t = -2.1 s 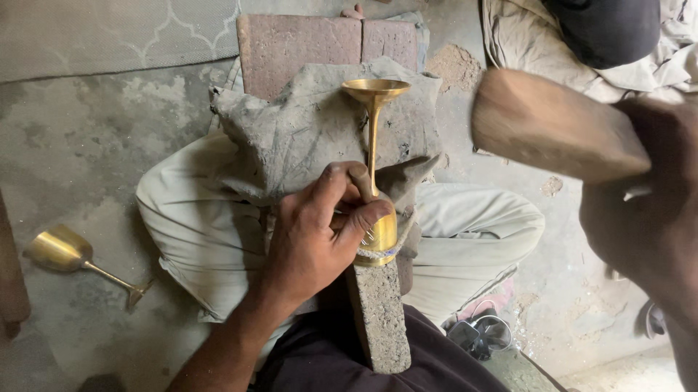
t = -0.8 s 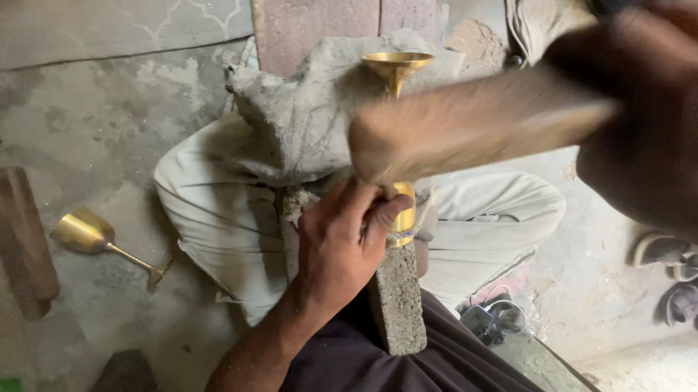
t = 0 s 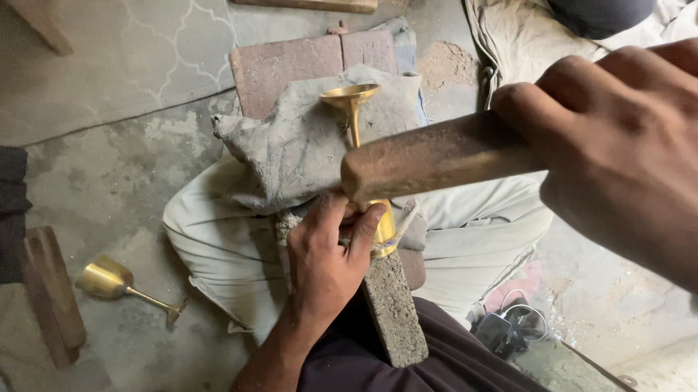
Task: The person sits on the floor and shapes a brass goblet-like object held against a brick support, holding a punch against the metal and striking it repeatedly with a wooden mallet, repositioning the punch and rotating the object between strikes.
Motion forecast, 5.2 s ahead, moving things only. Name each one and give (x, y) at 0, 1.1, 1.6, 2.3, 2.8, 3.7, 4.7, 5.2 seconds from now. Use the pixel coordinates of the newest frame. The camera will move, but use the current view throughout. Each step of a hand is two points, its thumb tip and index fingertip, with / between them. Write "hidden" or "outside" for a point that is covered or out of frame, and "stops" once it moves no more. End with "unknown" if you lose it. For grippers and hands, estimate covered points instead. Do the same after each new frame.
wooden mallet stick: (480, 147) (536, 103) (516, 179) (524, 161) (553, 95) (585, 137) (509, 262) (453, 354)
metal punch: hidden (390, 186) (426, 199) (407, 181) (392, 168) (430, 177) (251, 208) (293, 306)
left hand: (378, 209)/(356, 195) (403, 209)/(391, 182) (406, 213)/(423, 190) (401, 214)/(387, 192) (404, 190)/(386, 160) (418, 204)/(416, 172) (281, 217)/(273, 212) (313, 327)/(291, 289)
right hand: (549, 129)/(515, 108) (557, 129)/(539, 79) (531, 199)/(544, 175) (550, 161)/(549, 126) (558, 124)/(566, 91) (536, 198)/(554, 158) (479, 270)/(501, 253) (442, 261)/(458, 227)

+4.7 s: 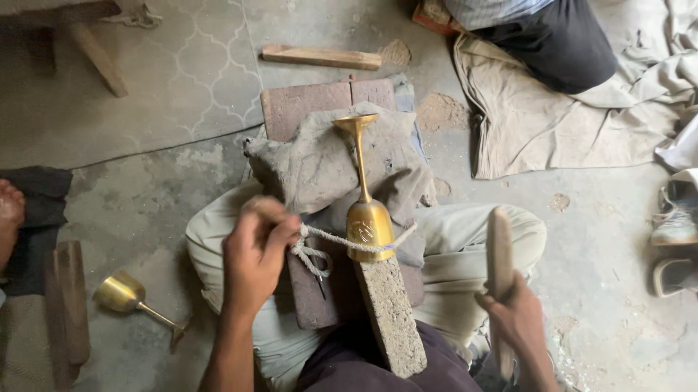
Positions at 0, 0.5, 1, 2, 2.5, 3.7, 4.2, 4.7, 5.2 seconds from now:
wooden mallet stick: (501, 278) (446, 344) outside (547, 254) (509, 104) (506, 108) (439, 168) (433, 154) (436, 172)
metal punch: (270, 213) (300, 308) (331, 274) (394, 204) (390, 211) (388, 217) (385, 218) (383, 220) hidden
engraved brass goblet: (365, 203) (365, 203) (364, 200) (389, 169) stops
left hand: (295, 222)/(289, 218) (317, 328)/(299, 292) outside (401, 224)/(398, 197) (396, 228)/(397, 205) (394, 235)/(394, 214) (393, 232)/(391, 215) (390, 234)/(388, 217) (384, 233)/(382, 219)
right hand: (477, 295)/(498, 279) (439, 278)/(454, 248) (363, 227)/(389, 209) (521, 299)/(544, 291) (456, 197)/(465, 175) (466, 193)/(467, 174) (472, 197)/(463, 171) (474, 194)/(463, 177) (470, 196)/(462, 183)

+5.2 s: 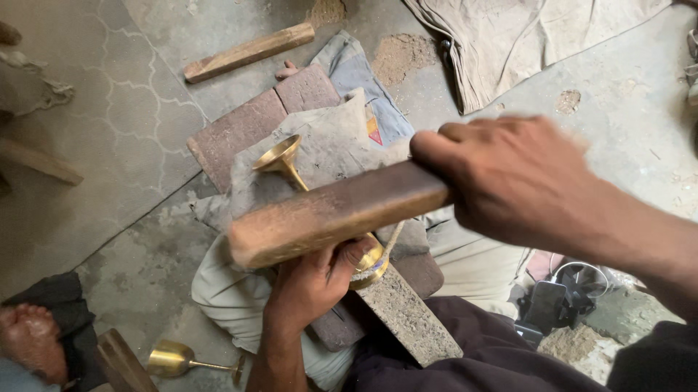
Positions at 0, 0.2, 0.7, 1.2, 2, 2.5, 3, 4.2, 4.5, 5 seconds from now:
wooden mallet stick: (371, 201) (354, 197) (381, 194) (390, 148) (351, 137) (355, 191) (372, 195) (396, 170) (439, 175) (484, 153)
metal punch: hidden hidden hidden (341, 234) (343, 232) hidden hidden (339, 229) (318, 230) (344, 245)
left hand: (366, 244)/(359, 228) (365, 243)/(358, 221) (364, 243)/(357, 231) (361, 244)/(347, 225) (359, 246)/(352, 227) (362, 245)/(351, 222) (363, 245)/(351, 224) (358, 245)/(349, 222) (342, 239)/(333, 223) (369, 253)/(350, 240)
right hand: (446, 167)/(432, 157) (447, 166)/(429, 151) (461, 161)/(454, 157) (476, 182)/(466, 128) (449, 170)/(423, 141) (448, 159)/(407, 135) (440, 150)/(411, 132) (485, 154)/(459, 140) (519, 182)/(507, 157) (538, 192)/(527, 139)

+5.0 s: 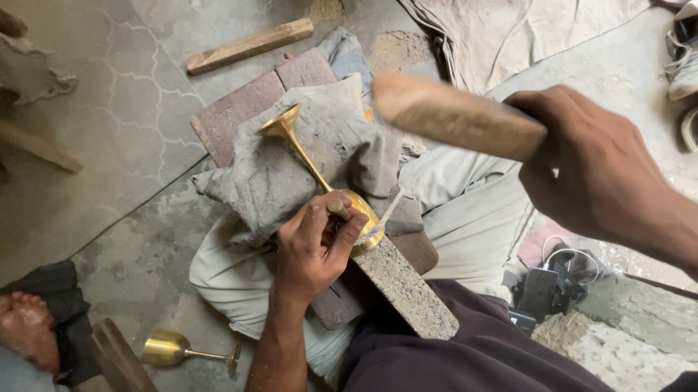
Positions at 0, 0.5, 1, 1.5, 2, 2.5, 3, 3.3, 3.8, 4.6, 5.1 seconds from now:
wooden mallet stick: (474, 122) (445, 140) (424, 120) (433, 109) (440, 159) (427, 143) (441, 167) (439, 135) (433, 131) (442, 174) (447, 165)
metal punch: (341, 211) (343, 210) (344, 211) (346, 213) (349, 216) (351, 218) (352, 220) (353, 221) (354, 223) hidden hidden
left hand: (366, 218)/(347, 206) (363, 221)/(351, 205) (363, 220)/(350, 203) (364, 222)/(351, 208) (366, 225)/(357, 209) (367, 227)/(359, 212) (368, 228)/(361, 211) (369, 230)/(363, 209) (367, 237)/(358, 216) (369, 241)/(363, 212) (362, 234)/(359, 212)
right hand: (525, 157)/(513, 106) (501, 129)/(457, 89) (500, 133)/(447, 87) (502, 142)/(447, 101) (507, 146)/(450, 117) (500, 145)/(446, 116) (497, 144)/(448, 109) (491, 147)/(450, 109) (492, 146)/(454, 107) (497, 142)/(447, 122) (493, 141)/(464, 117)

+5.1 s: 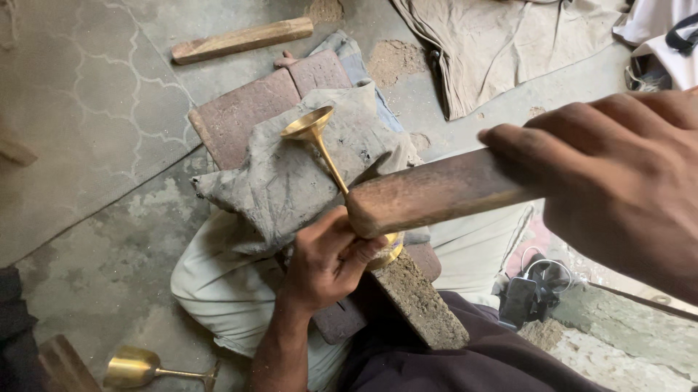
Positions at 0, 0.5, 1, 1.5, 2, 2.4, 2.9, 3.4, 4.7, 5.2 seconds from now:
wooden mallet stick: (480, 182) (394, 124) (441, 189) (498, 147) (500, 178) (499, 181) (531, 144) (540, 110) (522, 174) (477, 205)
metal punch: hidden (368, 231) (306, 260) (251, 286) (305, 285) (332, 238) (391, 192) (410, 198) (410, 203) (412, 214)
left hand: (383, 247)/(380, 224) (386, 243)/(377, 222) (385, 245)/(381, 226) (272, 280)/(255, 270) (333, 285)/(307, 271) (361, 235)/(336, 225) (403, 215)/(390, 182) (407, 224)/(403, 191) (409, 231)/(406, 194) (407, 240)/(408, 206)
right hand: (528, 161)/(502, 136) (471, 193)/(479, 140) (495, 168)/(493, 154) (488, 195)/(504, 177) (486, 207)/(490, 202) (481, 211)/(486, 205) (495, 191)/(503, 164) (503, 170)/(508, 145) (509, 191)/(526, 172) (508, 211)/(508, 182)

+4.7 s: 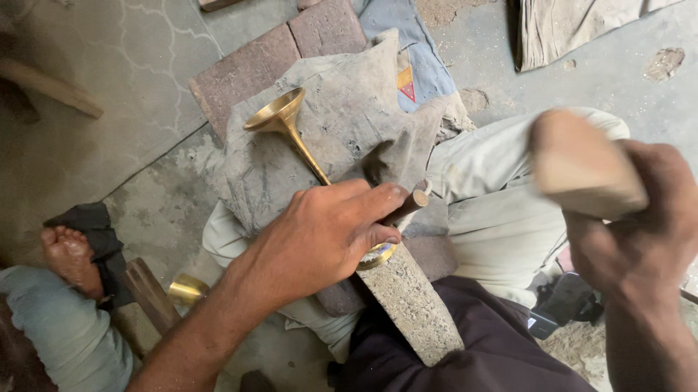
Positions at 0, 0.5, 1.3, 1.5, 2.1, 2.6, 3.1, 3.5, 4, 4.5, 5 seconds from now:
wooden mallet stick: (589, 172) (515, 203) (570, 206) (581, 188) (603, 191) (568, 181) (626, 157) (542, 219) (545, 219) (571, 126) (324, 116)
metal punch: (406, 208) (410, 219) (402, 219) (397, 213) (419, 230) (388, 218) (389, 217) (414, 231) (254, 239) (306, 202) (310, 215)
left hand: (399, 242)/(402, 196) (398, 249)/(406, 208) (389, 241)/(405, 204) (386, 241)/(394, 200) (389, 250)/(411, 223) (387, 243)/(390, 205) (386, 245)/(388, 210) (379, 242)/(411, 224) (303, 241)/(282, 230) (331, 215)/(315, 197) (337, 227)/(320, 214)
right hand: (564, 192)/(596, 169) (558, 217)/(566, 180) (553, 216)/(576, 195) (568, 204)/(593, 181) (551, 234)/(560, 194) (581, 205)/(599, 172) (567, 208)/(587, 161) (557, 240)/(575, 205) (544, 261)/(565, 219) (560, 191)/(598, 129) (418, 68)/(350, 55)

